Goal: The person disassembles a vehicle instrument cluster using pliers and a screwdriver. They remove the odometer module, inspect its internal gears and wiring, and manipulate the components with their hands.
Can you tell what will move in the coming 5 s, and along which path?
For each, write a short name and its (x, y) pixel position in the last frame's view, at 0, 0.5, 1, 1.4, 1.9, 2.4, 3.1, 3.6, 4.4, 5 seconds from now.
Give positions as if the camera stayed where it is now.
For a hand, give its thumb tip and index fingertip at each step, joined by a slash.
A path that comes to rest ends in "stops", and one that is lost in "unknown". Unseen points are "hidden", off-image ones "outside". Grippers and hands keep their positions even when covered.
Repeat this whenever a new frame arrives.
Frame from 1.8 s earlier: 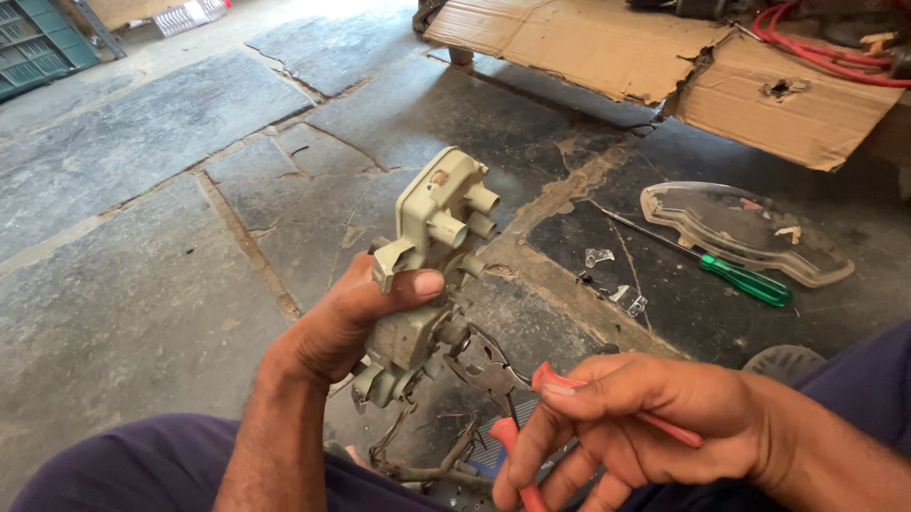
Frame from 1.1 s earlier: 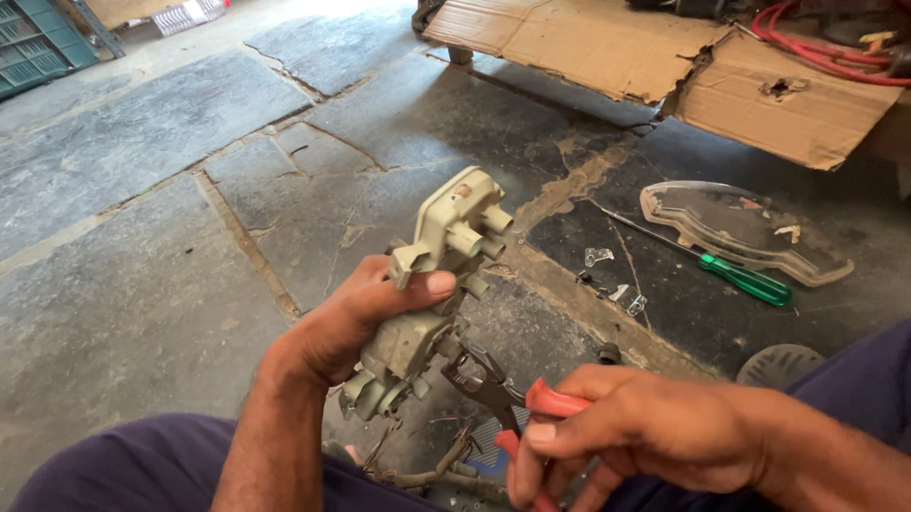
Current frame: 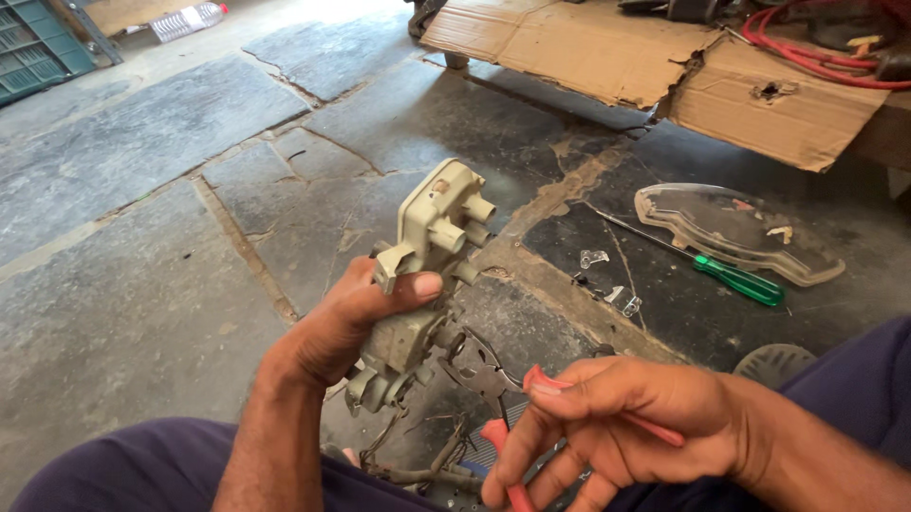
cream plastic instrument cluster housing: (420, 284) (421, 289) (406, 325) (400, 289) (416, 299) (413, 329) (405, 294) (419, 305) (404, 290) (420, 294)
red-handled pliers: (510, 398) (506, 406) (511, 352) (503, 396) (505, 414) (510, 389) (506, 404) (507, 412) (512, 397) (503, 410)
metal hex nut: (448, 338) (444, 345) (442, 333) (433, 323) (443, 354) (438, 345) (432, 334) (446, 354) (434, 328) (447, 350)
left hand: (422, 289)/(443, 273) (430, 288)/(446, 298) (440, 260)/(448, 300) (412, 262)/(432, 272) (430, 311)/(450, 287) (452, 289)/(445, 316) (416, 277)/(433, 269) (444, 290)/(447, 303) (411, 271)/(431, 260) (428, 306)/(451, 271)
right hand: (538, 380)/(510, 476) (527, 418)/(529, 490) (523, 382)/(546, 340) (528, 405)/(499, 462) (534, 403)/(514, 489) (507, 423)/(523, 381) (529, 409)/(504, 478) (513, 440)/(512, 490) (533, 395)/(500, 467) (521, 405)/(502, 489)

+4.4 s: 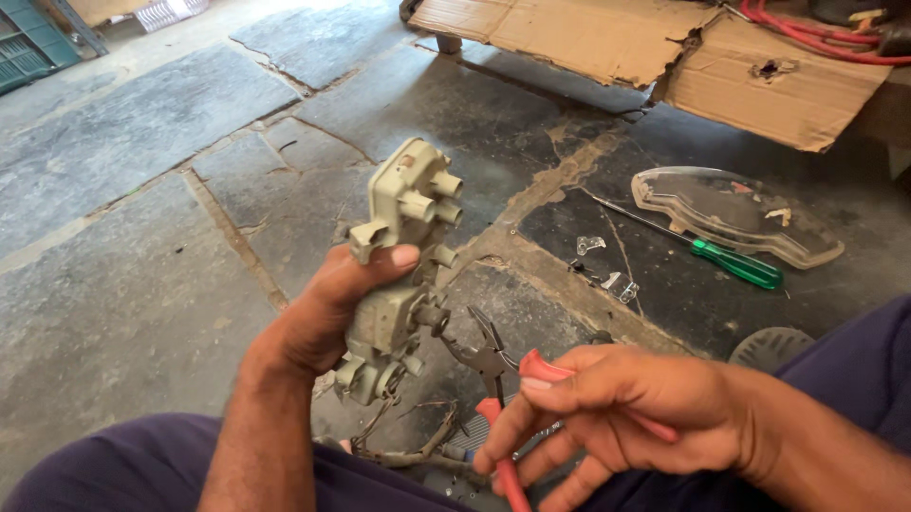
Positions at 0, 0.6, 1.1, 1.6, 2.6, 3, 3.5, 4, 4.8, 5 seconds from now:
cream plastic instrument cluster housing: (399, 277) (415, 281) (404, 322) (398, 270) (418, 308) (397, 316) (417, 292) (409, 324) (383, 302) (393, 292)
red-handled pliers: (510, 384) (500, 397) (513, 352) (506, 389) (510, 406) (512, 335) (505, 400) (510, 373) (497, 315) (484, 309)
metal hex nut: (430, 316) (442, 338) (444, 333) (433, 308) (444, 353) (439, 323) (443, 339) (433, 322) (421, 302) (430, 292)
left hand: (404, 257)/(426, 247) (422, 293)/(447, 257) (435, 254)/(446, 299) (398, 249)/(420, 227) (444, 289)/(447, 300) (423, 253)/(440, 288) (425, 283)/(454, 273) (446, 272)/(448, 301) (405, 237)/(413, 264) (412, 227)/(417, 258)
right hand: (531, 382)/(499, 454) (518, 392)/(500, 476) (514, 372)/(526, 320) (527, 390)/(503, 444) (515, 439)/(526, 469) (521, 372)/(534, 324) (530, 392)/(503, 468) (520, 424)/(523, 384) (517, 346)/(524, 324) (491, 329)/(501, 295)

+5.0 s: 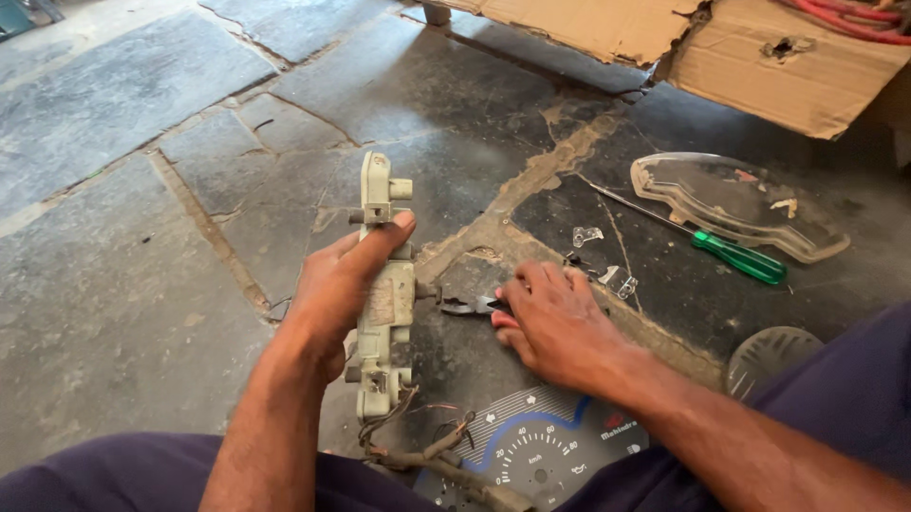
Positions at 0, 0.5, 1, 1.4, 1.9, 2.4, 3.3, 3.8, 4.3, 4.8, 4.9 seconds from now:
cream plastic instrument cluster housing: (384, 292) (442, 287) (435, 302) (429, 304) (419, 309) (410, 322) stops
red-handled pliers: (484, 307) hidden hidden hidden hidden hidden (511, 317) stops
metal hex nut: (426, 292) (482, 304) (482, 310) (475, 310) hidden hidden hidden hidden hidden hidden hidden
left hand: (406, 220)/(411, 253) (474, 247)/(469, 251) (459, 237)/(466, 261) (453, 239)/(465, 263) (442, 241)/(456, 268) (425, 260)/(433, 282) (419, 252)/(428, 279) (419, 255)/(428, 275) (418, 252)/(429, 277) (422, 251)/(441, 274) (422, 246)/(443, 267)
right hand: (491, 330)/(503, 292) (491, 283)/(478, 336) (475, 330)/(489, 304) (476, 294)/(470, 332) (468, 314)/(463, 316) (468, 318)/(484, 313) (540, 354)/(552, 325) (540, 345)/(547, 320) (517, 317)/(524, 267) (564, 335)/(560, 313) (567, 332)/(567, 317)

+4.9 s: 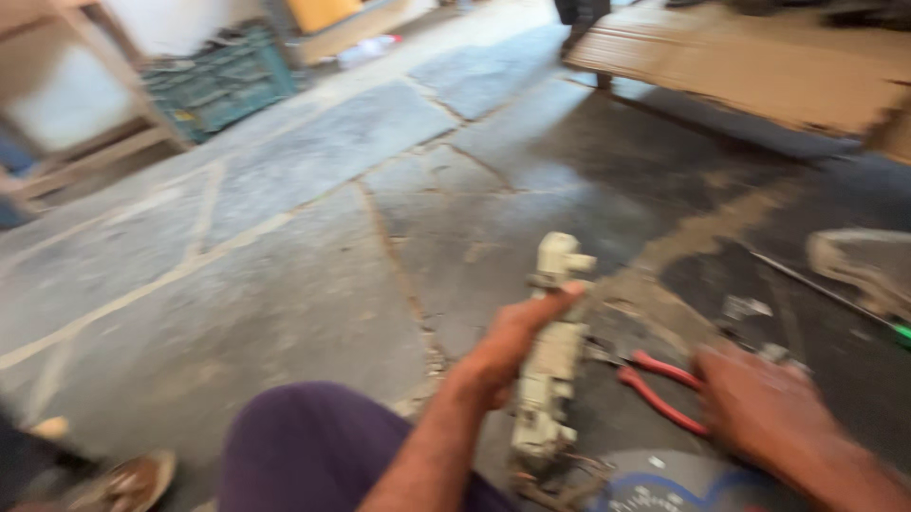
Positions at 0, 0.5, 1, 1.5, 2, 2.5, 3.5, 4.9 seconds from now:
cream plastic instrument cluster housing: (552, 353) (548, 331) (534, 296) (522, 297) (523, 299) (530, 300) (540, 298) (460, 276)
green-handled screwdriver: (854, 309) (854, 309) outside (859, 181) (801, 231) outside (666, 306) (652, 239)
left hand: (575, 289)/(587, 310) (558, 270)/(574, 295) (493, 239)/(552, 226) (470, 237)/(531, 226) (468, 238)/(522, 224) (475, 232)/(542, 222) (464, 239)/(557, 202) (378, 245)/(450, 197)
right hand: (712, 397)/(712, 382) (839, 365)/(836, 322) outside outside (877, 160)/outside outside (646, 314)/(677, 363) (821, 206)/(751, 228)

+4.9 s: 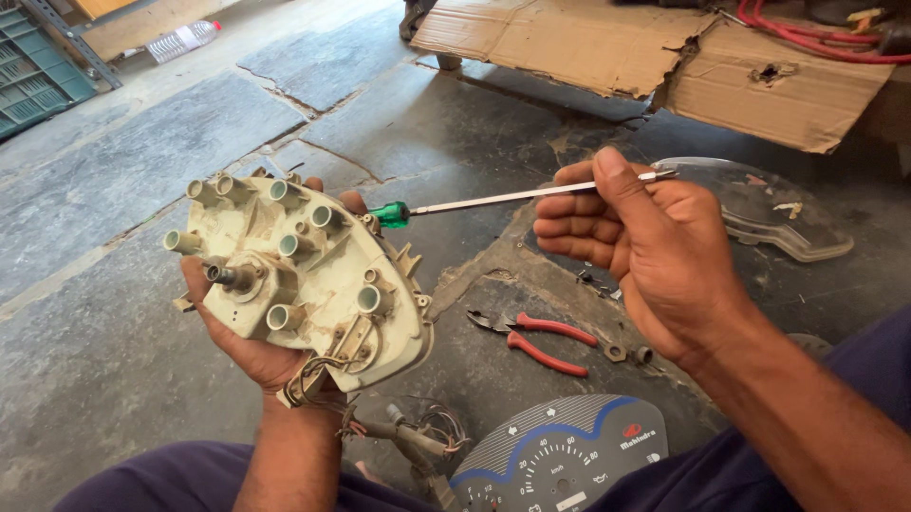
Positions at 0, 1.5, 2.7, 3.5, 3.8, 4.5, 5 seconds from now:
cream plastic instrument cluster housing: (299, 277) (396, 290) (391, 286) (395, 294) (398, 301) (417, 318) (406, 316)
green-handled screwdriver: (463, 205) (622, 192) (578, 168) (522, 162) (502, 157) (553, 190) (531, 207)
left hand: (184, 258)/(267, 190) (296, 221)/(397, 185) (303, 227)/(382, 202) (319, 233)/(380, 211) (327, 240)/(398, 220) (369, 244)/(426, 234) (353, 247)/(405, 228)
right hand: (608, 157)/(564, 185) (682, 135)/(629, 165) (693, 74)/(676, 57) (583, 8)/(617, 41) outside/(581, 35) outside/(675, 50) outside/(686, 106)

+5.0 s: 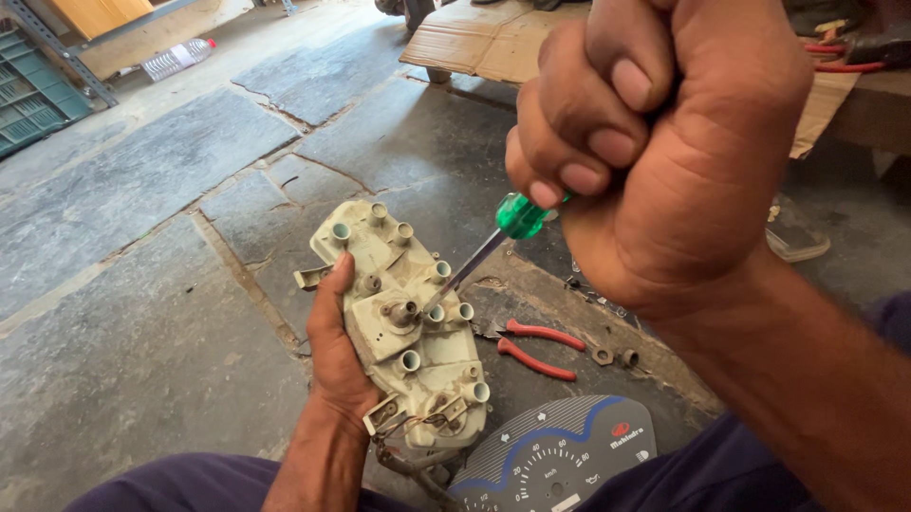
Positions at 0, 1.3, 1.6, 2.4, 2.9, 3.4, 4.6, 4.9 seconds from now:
cream plastic instrument cluster housing: (401, 324) (461, 357) (459, 357) (455, 367) stops
green-handled screwdriver: (518, 218) (633, 356) (622, 358) (577, 278) (583, 284) (588, 288) (628, 291) (602, 315)
left hand: (349, 257)/(400, 238) (441, 291)/(490, 308) (442, 290)/(488, 310) (436, 291)/(475, 308) (434, 288)/(476, 306) (437, 290)/(479, 313) (443, 291)/(487, 316) (446, 290)/(487, 317)
right hand: outside/(660, 122) (647, 345)/(626, 348) (627, 367)/(595, 353) (628, 224)/(639, 241) (628, 269)/(629, 255) (638, 268)/(618, 228) (639, 317)/(638, 287) (607, 333)/(614, 307)

